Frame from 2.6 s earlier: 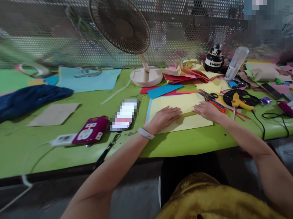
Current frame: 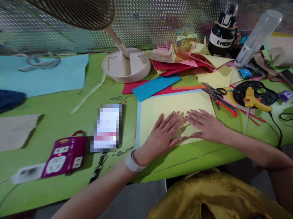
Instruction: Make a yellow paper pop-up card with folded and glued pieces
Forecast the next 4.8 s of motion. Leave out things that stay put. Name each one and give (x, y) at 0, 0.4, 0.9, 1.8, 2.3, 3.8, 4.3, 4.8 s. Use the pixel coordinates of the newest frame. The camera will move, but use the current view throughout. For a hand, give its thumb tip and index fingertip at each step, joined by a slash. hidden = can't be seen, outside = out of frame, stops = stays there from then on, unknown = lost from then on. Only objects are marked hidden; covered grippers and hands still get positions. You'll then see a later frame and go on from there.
right hand: (189, 137)/(184, 118) (189, 145)/(182, 124) (188, 145)/(181, 123) (189, 145)/(183, 123) (189, 143)/(183, 122) (188, 144)/(184, 121) (188, 142)/(184, 121) (189, 139)/(185, 119)

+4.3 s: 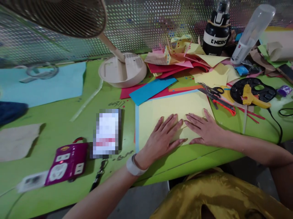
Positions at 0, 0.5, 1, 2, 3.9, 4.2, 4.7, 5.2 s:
small folded yellow paper sheet: (184, 125) (187, 124) (190, 124) (198, 117) (174, 110) (171, 95) (183, 118) (181, 111)
left hand: (182, 140)/(183, 120) (184, 141)/(187, 120) (182, 144)/(185, 121) (204, 130)/(199, 108) (162, 110)/(160, 109) (162, 100)/(159, 91) (173, 132)/(181, 125) (174, 132)/(176, 127)
right hand: (188, 143)/(182, 122) (188, 139)/(183, 120) (195, 136)/(191, 113) (199, 129)/(196, 108) (197, 125)/(194, 111) (187, 102)/(186, 93) (201, 113)/(195, 113) (202, 114)/(194, 109)

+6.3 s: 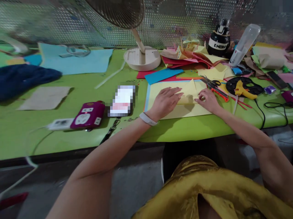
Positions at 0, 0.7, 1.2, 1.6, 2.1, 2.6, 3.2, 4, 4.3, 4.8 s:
left hand: (179, 99)/(184, 95) (179, 102)/(184, 96) (174, 95)/(169, 96) (174, 94)/(171, 97) (180, 104)/(174, 101) (179, 103)/(174, 105) (179, 104)/(177, 97) (181, 109)/(189, 104) (184, 115)/(190, 105) (183, 116)/(190, 106)

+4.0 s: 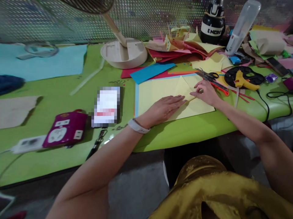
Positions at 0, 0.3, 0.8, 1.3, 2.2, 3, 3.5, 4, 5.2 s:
left hand: (178, 108)/(187, 102) (182, 114)/(188, 102) (182, 116)/(187, 103) (182, 116)/(187, 101) (183, 117)/(188, 103) (185, 118)/(187, 103) (170, 125)/(176, 109) (175, 102)/(167, 108) (169, 111)/(156, 116)
right hand: (189, 93)/(195, 95) (189, 94)/(195, 95) (191, 93)/(197, 93) (192, 91)/(196, 93) (193, 93)/(197, 92) (189, 105)/(194, 99) (193, 102)/(199, 95) stops

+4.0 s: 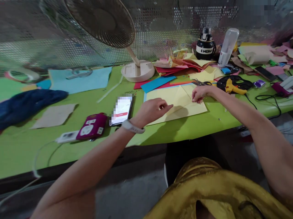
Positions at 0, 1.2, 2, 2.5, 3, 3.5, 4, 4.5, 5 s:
orange and black utility knife: hidden hidden (205, 86) (201, 94) (201, 98) (201, 100) (199, 100) (196, 102) (194, 100)
left hand: (173, 106)/(167, 111) (168, 113)/(158, 118) (176, 107)/(169, 103) (172, 101)/(169, 98) (180, 111)/(182, 100) (181, 111)/(182, 100) unknown
right hand: (191, 105)/(194, 101) (190, 104)/(193, 100) (209, 90)/(209, 87) (204, 96)/(201, 94) (203, 99)/(200, 97) (204, 102)/(201, 99) (202, 102)/(199, 100) (200, 103)/(197, 101) (197, 101)/(195, 99)

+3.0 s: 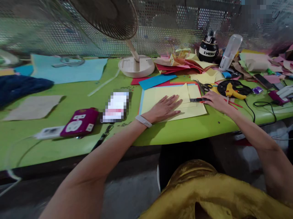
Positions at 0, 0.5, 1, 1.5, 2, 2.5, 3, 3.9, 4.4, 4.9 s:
orange and black utility knife: (201, 100) (201, 102) (200, 102) (197, 103) (196, 102) (195, 104) (194, 103) (191, 103) stops
right hand: (203, 101)/(199, 99) (204, 104)/(200, 101) (202, 104)/(198, 101) (199, 105)/(196, 103) (197, 103)/(194, 101) (199, 106)/(195, 103) (196, 106)/(193, 104) (195, 106)/(193, 104) (194, 104)/(192, 102) (190, 104)/(188, 103)

